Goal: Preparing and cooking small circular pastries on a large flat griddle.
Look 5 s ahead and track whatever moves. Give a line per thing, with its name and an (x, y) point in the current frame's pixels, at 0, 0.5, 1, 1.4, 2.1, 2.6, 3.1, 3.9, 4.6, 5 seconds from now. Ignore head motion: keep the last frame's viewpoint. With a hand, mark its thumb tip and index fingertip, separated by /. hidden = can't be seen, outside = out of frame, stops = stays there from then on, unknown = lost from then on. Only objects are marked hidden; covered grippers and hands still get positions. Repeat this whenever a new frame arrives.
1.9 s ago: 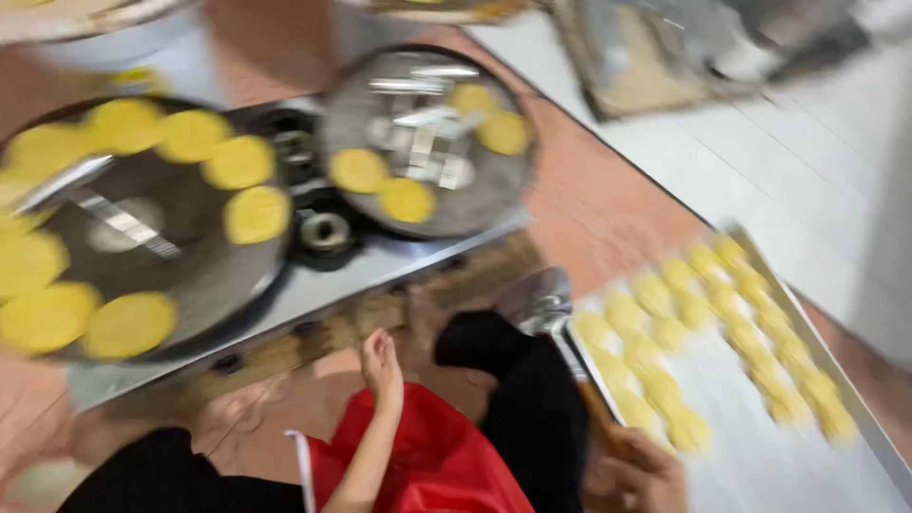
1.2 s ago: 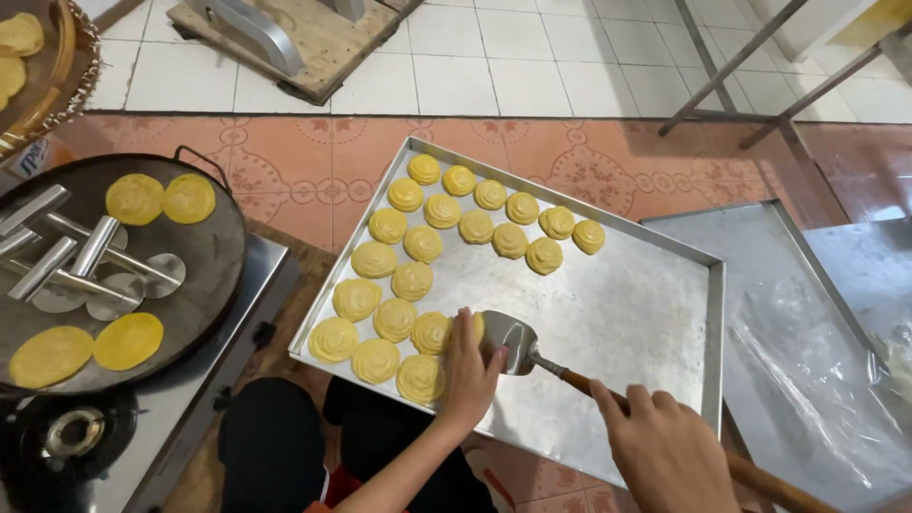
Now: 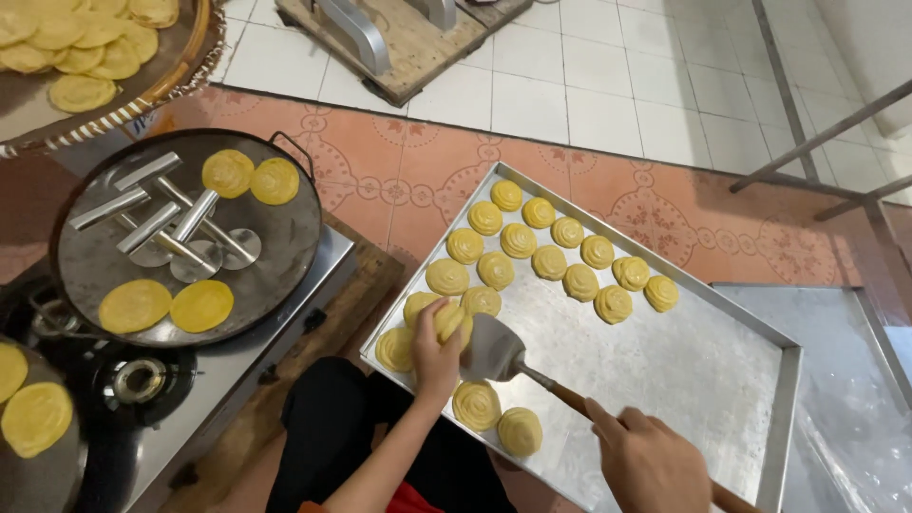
metal spatula with wooden handle: (591, 410) (661, 391) hidden hidden hidden hidden hidden hidden hidden hidden
steel T-handled dough press: (128, 225) (128, 225) (128, 225) (128, 225) (128, 225) (128, 225) (128, 225) (128, 225) (200, 214) (160, 221)
coiled yellow dough round: (452, 323) (370, 409) (19, 506) outside stops
coiled yellow dough round: hidden (369, 364) outside outside outside stops
coiled yellow dough round: hidden (391, 366) outside outside outside stops
left hand: (455, 326)/(446, 299) (388, 369)/(377, 347) outside outside outside (190, 432)/(187, 446) (199, 436)/(199, 448) (202, 446)/(209, 458) (171, 483)/(181, 493) (197, 466)/(195, 479)
right hand: (601, 433)/(592, 402) (588, 455)/(555, 419) (149, 442)/(139, 433) (31, 452)/(6, 448) outside outside outside outside (221, 209)/(193, 188) (174, 202)/(170, 184)

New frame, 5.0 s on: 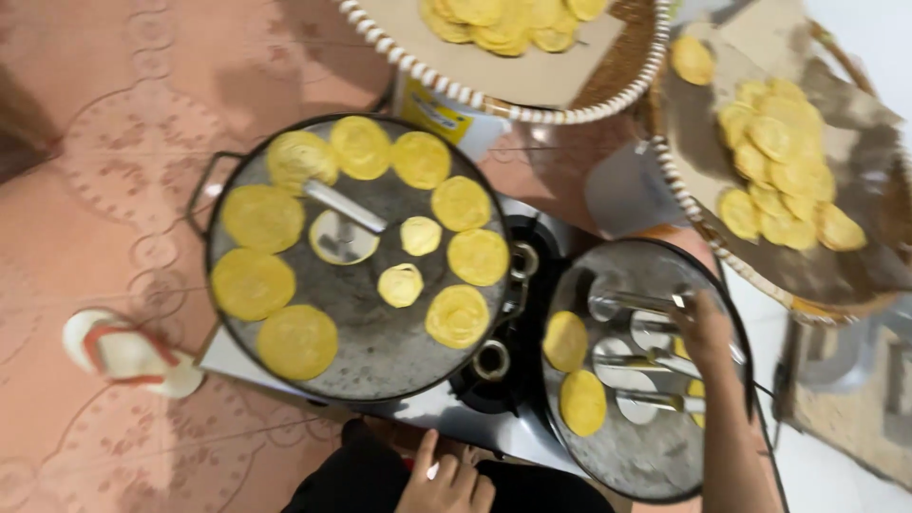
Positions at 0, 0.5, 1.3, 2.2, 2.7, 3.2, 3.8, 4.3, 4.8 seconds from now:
steel T-handled dough press: (648, 304) (432, 231) (412, 233) (411, 233) (428, 229) stops
steel T-handled dough press: (644, 363) (644, 363) (644, 363) (644, 363) (644, 363) (663, 369) (429, 316) (363, 310) (362, 303)
left hand: (477, 476)/(468, 483) (474, 446)/(469, 433) (360, 215)/(366, 204) (420, 504)/(411, 479) (391, 502)/(385, 480) outside/(370, 501) (404, 502)/(391, 479) (403, 497)/(387, 471) (394, 506)/(378, 485)
right hand: (670, 309)/(688, 302) (461, 230)/(462, 209) (428, 224)/(429, 203) (431, 209)/(429, 198) (684, 344)/(684, 311) (658, 364)/(666, 347) (495, 302)/(490, 290) (404, 301)/(397, 278) (386, 293)/(380, 272)

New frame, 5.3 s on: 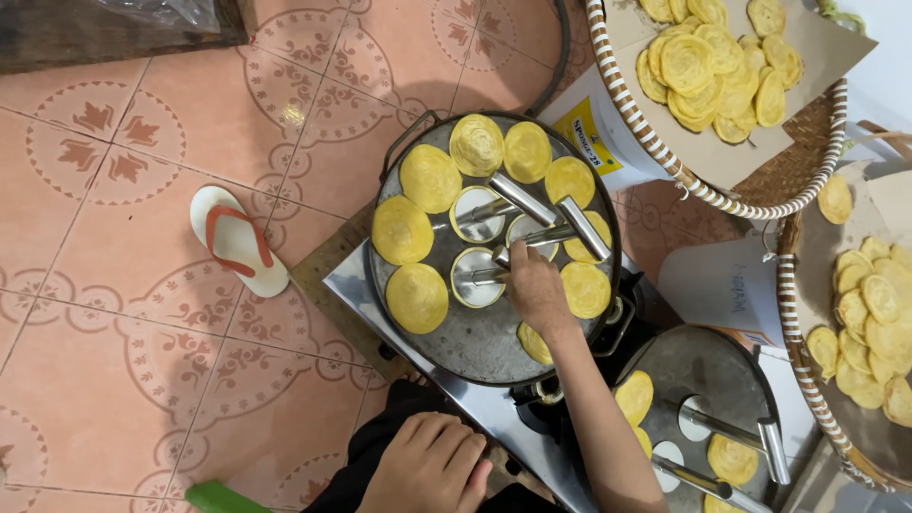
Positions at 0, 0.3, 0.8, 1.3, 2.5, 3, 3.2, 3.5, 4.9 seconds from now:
coiled yellow dough round: hidden hidden hidden hidden hidden outside outside outside (641, 510)
coiled yellow dough round: hidden hidden hidden hidden hidden hidden outside outside (675, 476)
left hand: (484, 466)/(475, 440) (500, 473)/(497, 444) (527, 468)/(528, 454) outside outside outside outside outside (677, 463)/(679, 457)
right hand: (503, 278)/(517, 256) (506, 268)/(518, 246) outside unknown

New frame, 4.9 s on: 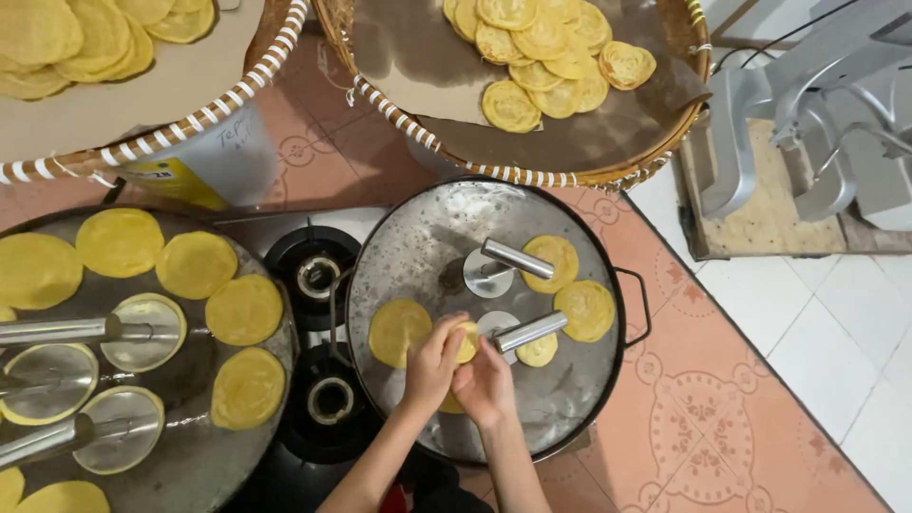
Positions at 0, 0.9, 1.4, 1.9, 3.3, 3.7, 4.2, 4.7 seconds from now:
steel T-handled dough press: (502, 266) (493, 254) (428, 260) (487, 246) (482, 251) (479, 251) (484, 247) (479, 254)
coiled yellow dough round: (463, 341) (430, 253) hidden hidden hidden (453, 260) (455, 258) (452, 269)
left hand: (457, 327)/(461, 315) (406, 368)/(422, 315) outside/(348, 443) outside/(369, 448) outside/(371, 455) outside/(369, 456) outside/(362, 455) outside/(352, 461)
right hand: (483, 338)/(463, 326) (504, 259)/(510, 235) (451, 250)/(449, 243) (506, 232)/(513, 227) (501, 238)/(503, 230) (494, 237)/(496, 224) (492, 237)/(500, 224) (513, 297)/(516, 261)

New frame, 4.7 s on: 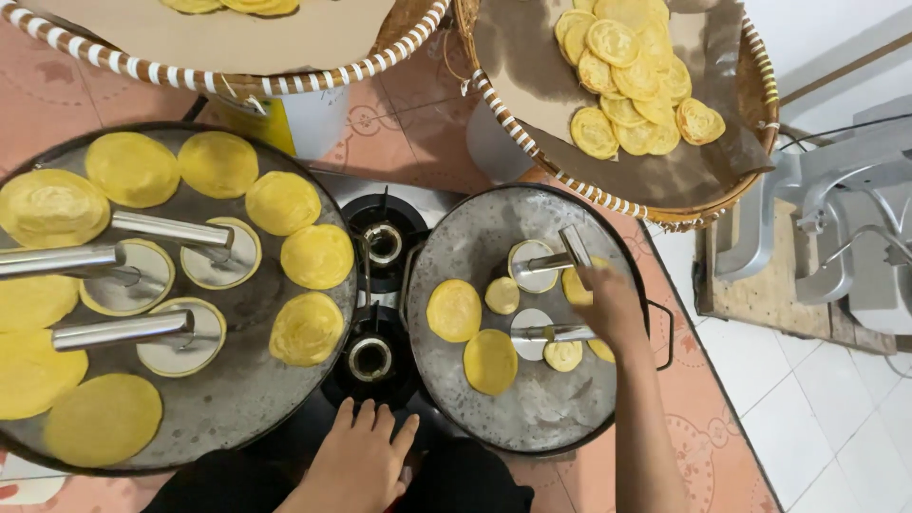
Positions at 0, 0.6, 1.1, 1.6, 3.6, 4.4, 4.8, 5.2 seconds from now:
metal spatula with wooden handle: hidden hidden hidden hidden hidden (554, 478) (549, 488) (568, 420)
steel T-handled dough press: (549, 333) (580, 333) (554, 322) (547, 317) (578, 330) stops
flat round yellow pastry: (490, 361) (490, 361) (490, 361) (490, 361) (490, 361) (505, 350) (484, 389) (481, 390)
left hand: (401, 479)/(411, 416) (393, 477)/(402, 407) (399, 470)/(409, 403) (398, 469)/(409, 404) (359, 420)/(357, 379) (372, 440)/(373, 393) (374, 444)/(376, 396) (372, 451)/(375, 400)
right hand: (570, 307)/(581, 275) (591, 337)/(600, 328) (563, 319)/(574, 306) (556, 313)/(570, 296) unknown

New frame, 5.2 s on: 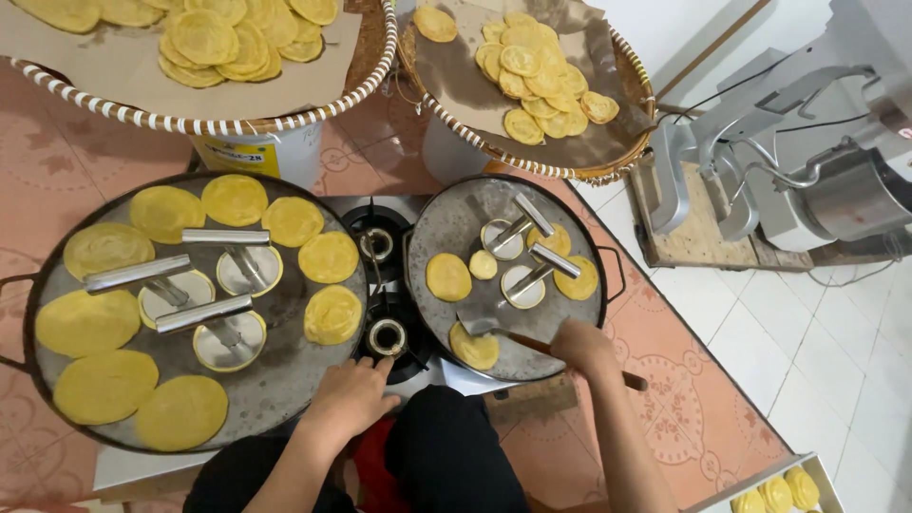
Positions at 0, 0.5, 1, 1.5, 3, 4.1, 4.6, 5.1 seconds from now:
metal spatula with wooden handle: (549, 349) (502, 352) (522, 341) (532, 317) (601, 310) (610, 398) (590, 375) (578, 373)
steel T-handled dough press: (537, 275) (537, 275) (537, 275) (537, 275) (537, 275) (537, 275) (524, 298) (522, 299)
flat round yellow pastry: (449, 276) (423, 273) (444, 272) (465, 225) (499, 22) hidden hidden hidden
flat round yellow pastry: (576, 278) (576, 278) (576, 278) (576, 278) (556, 245) hidden hidden hidden
left hand: (395, 401)/(387, 363) (396, 407)/(388, 367) (395, 410)/(387, 370) (394, 405)/(386, 368) (407, 400)/(403, 359) (455, 357)/(446, 332) (537, 286)/(541, 279) (525, 292)/(529, 286)
right hand: (558, 347)/(560, 359) (519, 394)/(512, 362) (532, 352)/(533, 352) (544, 318)/(543, 309) (615, 317)/(614, 317) (648, 454)/(646, 430) (598, 412)/(602, 394) (593, 401)/(593, 402)

